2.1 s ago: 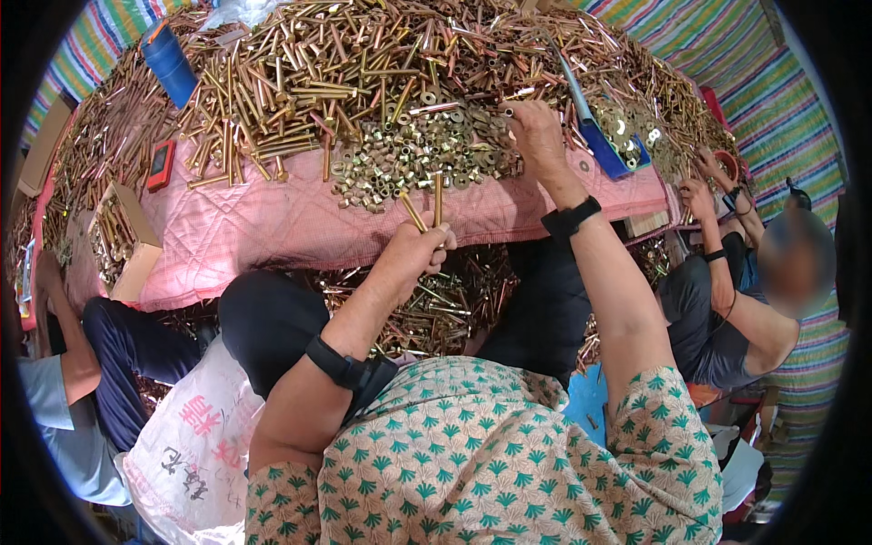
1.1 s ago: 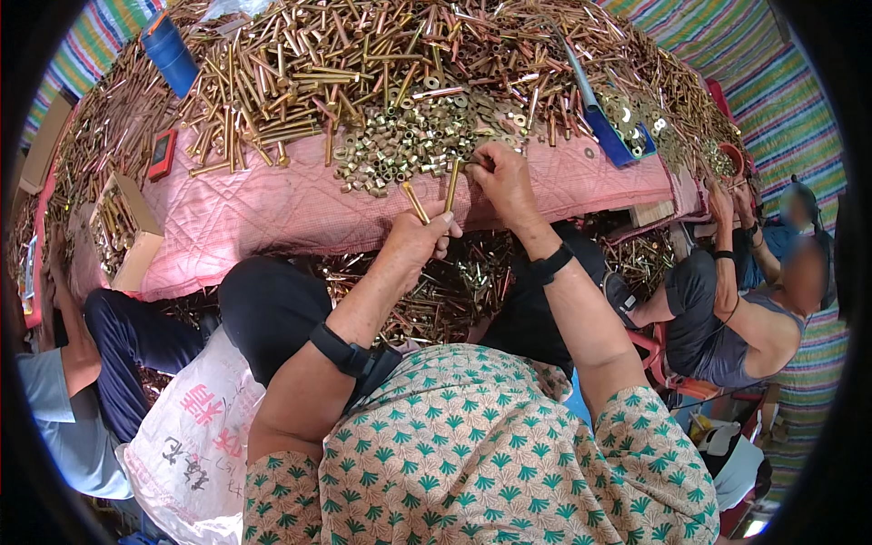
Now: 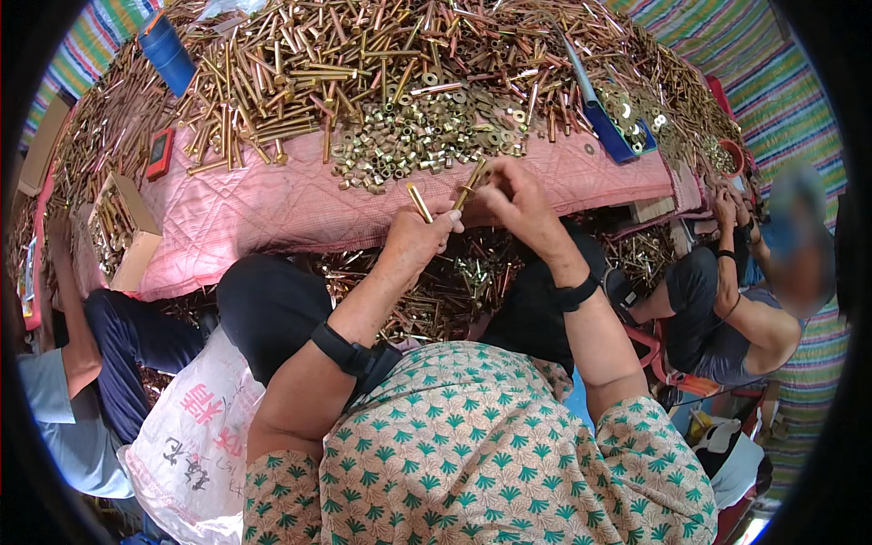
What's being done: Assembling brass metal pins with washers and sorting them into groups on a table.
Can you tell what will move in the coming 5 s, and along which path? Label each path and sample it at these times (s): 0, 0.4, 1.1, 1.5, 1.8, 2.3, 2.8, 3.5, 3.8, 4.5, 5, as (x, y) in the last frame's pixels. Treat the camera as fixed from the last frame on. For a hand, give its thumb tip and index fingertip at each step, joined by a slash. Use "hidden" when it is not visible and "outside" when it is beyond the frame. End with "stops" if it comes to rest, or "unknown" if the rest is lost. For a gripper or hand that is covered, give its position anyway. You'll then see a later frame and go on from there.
long brass bolt: (469, 187) (475, 193) (490, 205) (482, 199) (461, 186) (456, 181) (463, 185) (483, 198) (483, 202) (476, 196) (479, 214)
long brass bolt: (421, 204) (427, 208) (430, 216) (420, 213) (406, 205) (399, 203) (403, 206) (410, 207) (412, 213) (407, 203) (411, 211)
flat brass washer: (467, 189) (469, 197) (482, 210) hidden hidden hidden hidden hidden hidden hidden hidden
copper-coloured metal sleeve: hidden hidden (530, 179) (486, 195) (462, 183) (457, 178) (463, 183) (483, 198) (483, 202) (476, 196) (479, 214)
small brass nut: hidden hidden hidden hidden hidden (495, 144) (489, 158) (508, 175) (506, 183) (499, 175) (505, 194)
left hand: (457, 214)/(462, 209) (455, 217)/(457, 214) (459, 224)/(467, 221) (464, 215)/(469, 212) (448, 204)/(454, 207) (442, 205)/(447, 197) (449, 208)/(455, 204) (458, 217)/(466, 215) (459, 221)/(466, 217) (455, 213)/(460, 210) (454, 229)/(463, 230)
right hand: (482, 195)/(487, 183) (521, 177)/(506, 164) (521, 187)/(521, 174) (486, 192)/(481, 187) (500, 142)/(500, 129) (501, 144)/(503, 141) (489, 167)/(489, 160) (511, 179)/(506, 167) (511, 181)/(509, 177) (505, 167)/(503, 168) (503, 179)/(502, 182)

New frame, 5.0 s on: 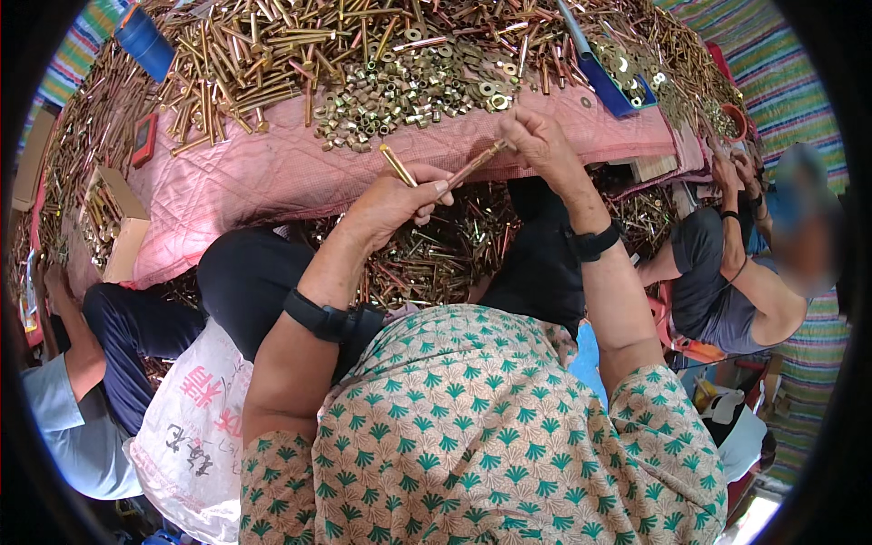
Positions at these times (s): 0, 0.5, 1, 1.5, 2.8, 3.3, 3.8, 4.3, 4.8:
long brass bolt: (399, 168) (360, 145) (331, 139) (326, 138) (373, 141) (395, 115) (410, 115) (433, 108) (432, 109)
left hand: (446, 184)/(455, 185) (388, 155)/(395, 166) (374, 139)/(376, 158) (368, 140)/(371, 159) (397, 157)/(393, 165) (390, 134)/(413, 152) (402, 136)/(425, 156) (425, 128)/(445, 153) (423, 129)/(441, 150)
right hand: (496, 130)/(495, 135) (556, 203)/(566, 193) (601, 213)/(606, 208) (597, 222)/(604, 219) (521, 233)/(525, 233) (463, 260)/(451, 241) (443, 253)/(410, 229) (447, 242)/(422, 221) (449, 190)/(444, 172)

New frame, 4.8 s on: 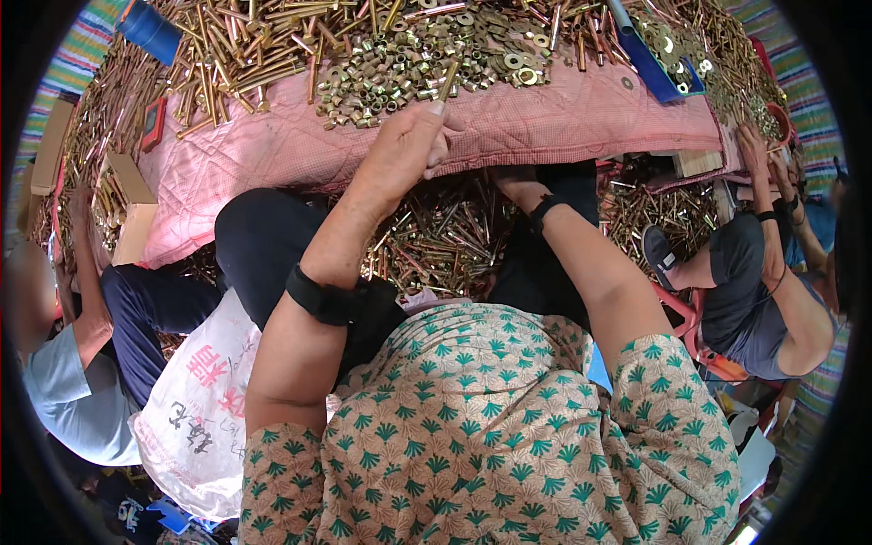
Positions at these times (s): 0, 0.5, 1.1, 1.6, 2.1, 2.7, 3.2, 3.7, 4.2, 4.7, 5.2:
long brass bolt: (447, 83) (434, 81) (448, 87) (459, 92) (476, 100) (496, 109) (494, 103) (514, 109) (506, 102) (473, 90) (487, 94)
flat brass washer: hidden hidden hidden (526, 78) (525, 79) (512, 81) (490, 104) (504, 115) hidden hidden hidden
copper-coloured metal sleeve: hidden hidden hidden hidden hidden hidden (562, 66) (570, 70) (508, 100) (471, 92) (486, 96)
small brass nut: hidden hidden hidden hidden hidden hidden hidden hidden hidden (503, 87) (519, 67)
left hand: (435, 105)/(458, 129) (436, 116)/(452, 104) (440, 117)/(453, 110) (453, 123)/(461, 127) (464, 133)/(474, 137) (483, 140)/(495, 143) (479, 135)/(488, 133) (480, 140)/(487, 134) (491, 134)/(496, 123) (463, 117)/(469, 111) (472, 126)/(481, 117)
right hand: (477, 171)/(471, 151) (484, 224)/(480, 212) (563, 50)/(555, 28) (561, 49)/(562, 46) (525, 88)/(531, 76) (521, 87)/(529, 83) (550, 77)/(545, 66) (559, 67)/(550, 67) (493, 116)/(494, 120) (507, 96)/(507, 85) (528, 66)/(522, 56)

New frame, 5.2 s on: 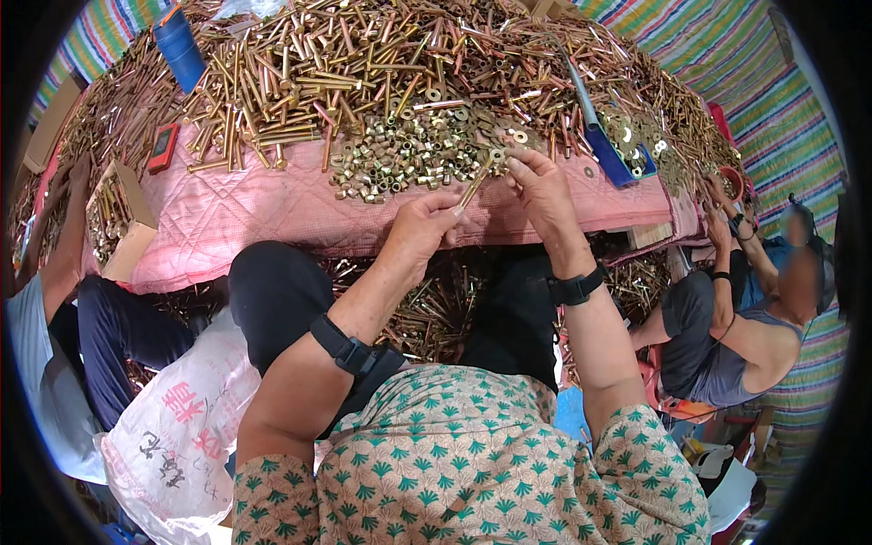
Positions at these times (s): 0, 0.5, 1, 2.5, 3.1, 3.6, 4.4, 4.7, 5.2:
long brass bolt: (476, 184) (490, 195) (492, 200) (482, 197) (486, 206) hidden hidden hidden hidden
copper-coloured metal sleeve: (474, 185) (489, 196) (491, 201) (482, 197) (486, 206) hidden hidden hidden hidden
small brass nut: (503, 162) (510, 172) (513, 181) (501, 179) (504, 190) hidden hidden hidden hidden
left hand: (461, 211)/(468, 203) (469, 218)/(474, 212) (472, 221)/(478, 215) (467, 221)/(470, 215) (472, 227)/(475, 226) (443, 222)/(442, 224) (330, 98)/(337, 80) (328, 98)/(336, 85) (326, 81)/(324, 76)
right hand: (511, 161)/(506, 153) (516, 169)/(510, 158) (515, 170)/(520, 173) (501, 166)/(502, 171) (506, 177)/(511, 180) (526, 153)/(534, 167) (518, 175)/(528, 180) unknown

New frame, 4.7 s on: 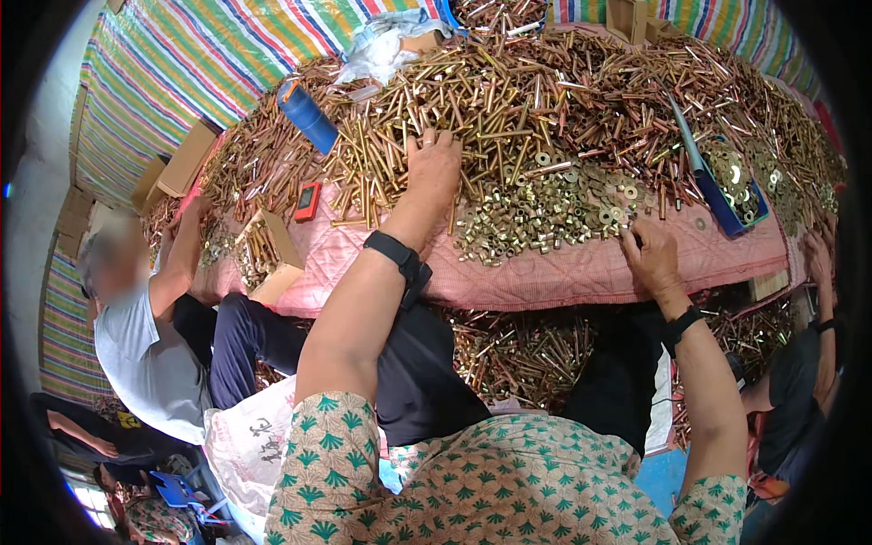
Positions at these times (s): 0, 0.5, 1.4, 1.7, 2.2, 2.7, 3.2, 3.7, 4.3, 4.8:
handful of brass bolts: hidden (438, 141) (439, 207) (450, 207) (459, 200) (459, 209) (457, 215) (442, 223) (448, 218) (527, 335)
left hand: (447, 166)/(453, 153) (439, 154)/(438, 149) (442, 186)/(443, 179) (454, 178)/(452, 179) (468, 173)/(462, 181) (464, 181)/(466, 183) (461, 192)/(465, 185) (457, 224)/(456, 218) (461, 223)/(468, 217) (525, 358)/(538, 353)

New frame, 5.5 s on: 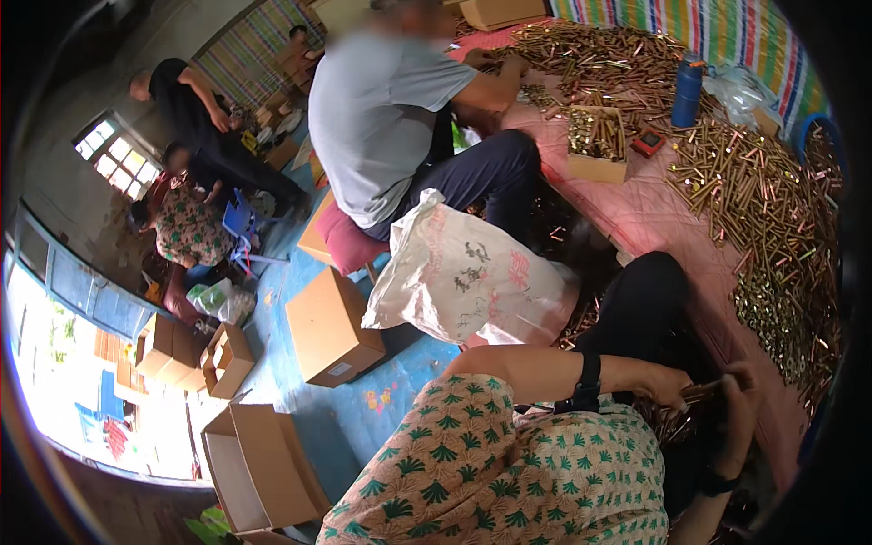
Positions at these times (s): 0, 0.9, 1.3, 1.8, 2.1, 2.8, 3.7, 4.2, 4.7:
handful of brass bolts: (699, 391) (694, 300) (725, 321) (722, 327) (706, 283) (714, 351) (712, 345) (708, 336) (705, 342)
left hand: (687, 408)/(680, 411) (704, 308)/(702, 320) (731, 338)/(731, 319) (722, 337)/(718, 322) (712, 299)/(710, 303) (703, 380)/(708, 379) (711, 368)/(709, 371) (709, 349)/(703, 353) (708, 354)/(704, 361)
right hand: (725, 383)/(728, 375) (725, 352)/(725, 334) (717, 366)/(719, 333) (738, 346)/(710, 332) (734, 352)/(707, 338) (724, 379)/(716, 354) (724, 361)/(716, 359) (727, 363)/(724, 357) (741, 362)/(738, 353)

